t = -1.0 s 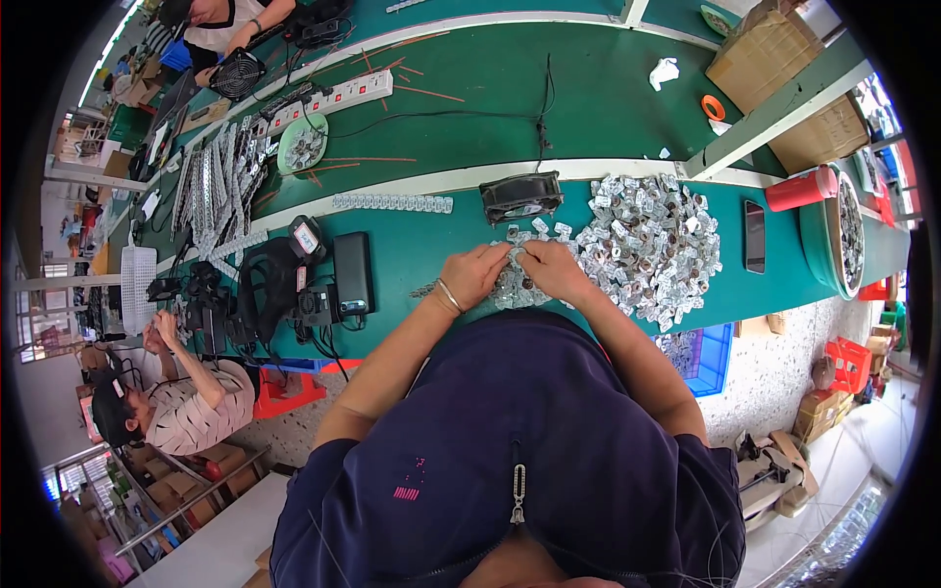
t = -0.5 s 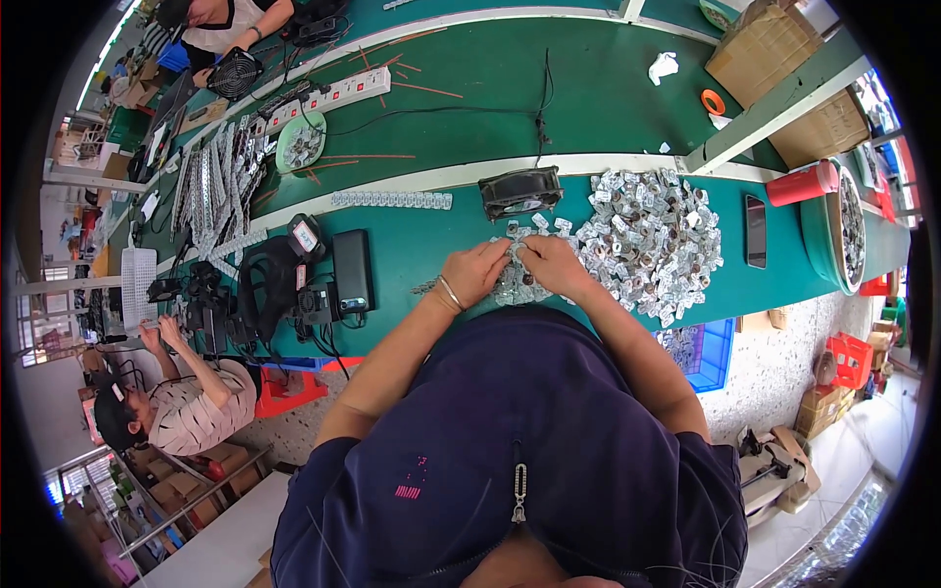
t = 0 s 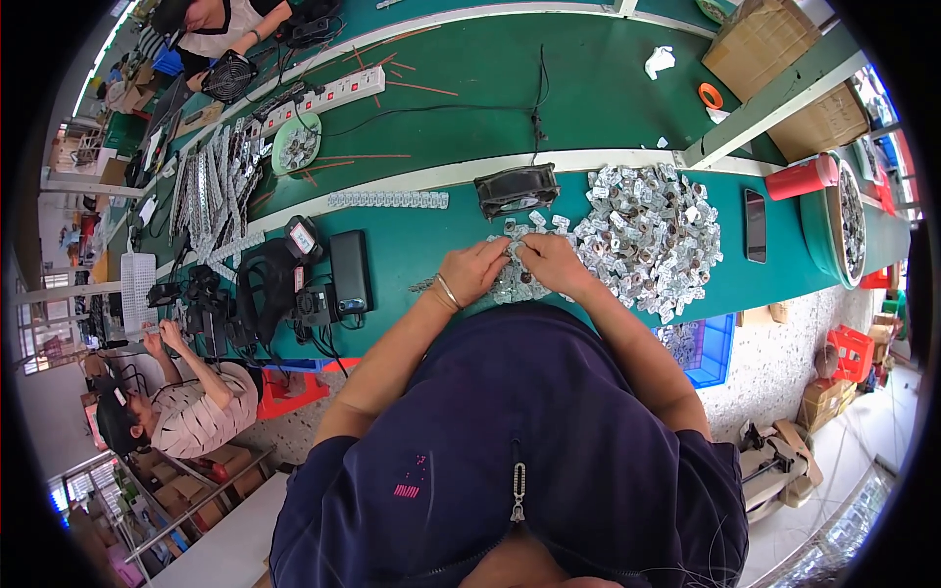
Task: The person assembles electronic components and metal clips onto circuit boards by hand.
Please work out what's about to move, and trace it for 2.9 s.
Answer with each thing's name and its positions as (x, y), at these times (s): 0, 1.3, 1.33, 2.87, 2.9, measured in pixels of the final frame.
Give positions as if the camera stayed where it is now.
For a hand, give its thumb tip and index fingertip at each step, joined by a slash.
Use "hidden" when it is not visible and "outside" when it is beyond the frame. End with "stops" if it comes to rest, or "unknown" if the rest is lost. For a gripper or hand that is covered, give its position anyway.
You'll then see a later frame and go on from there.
small silver circuit board with metal clip: (513, 248) outside outside (542, 249) (541, 249)
left hand: (504, 259)/(507, 241) (490, 246)/(490, 232) (493, 248)/(494, 234) (528, 263)/(527, 244) (528, 263)/(527, 243)
right hand: (519, 248)/(527, 256) outside outside (547, 246)/(550, 263) (545, 245)/(547, 263)

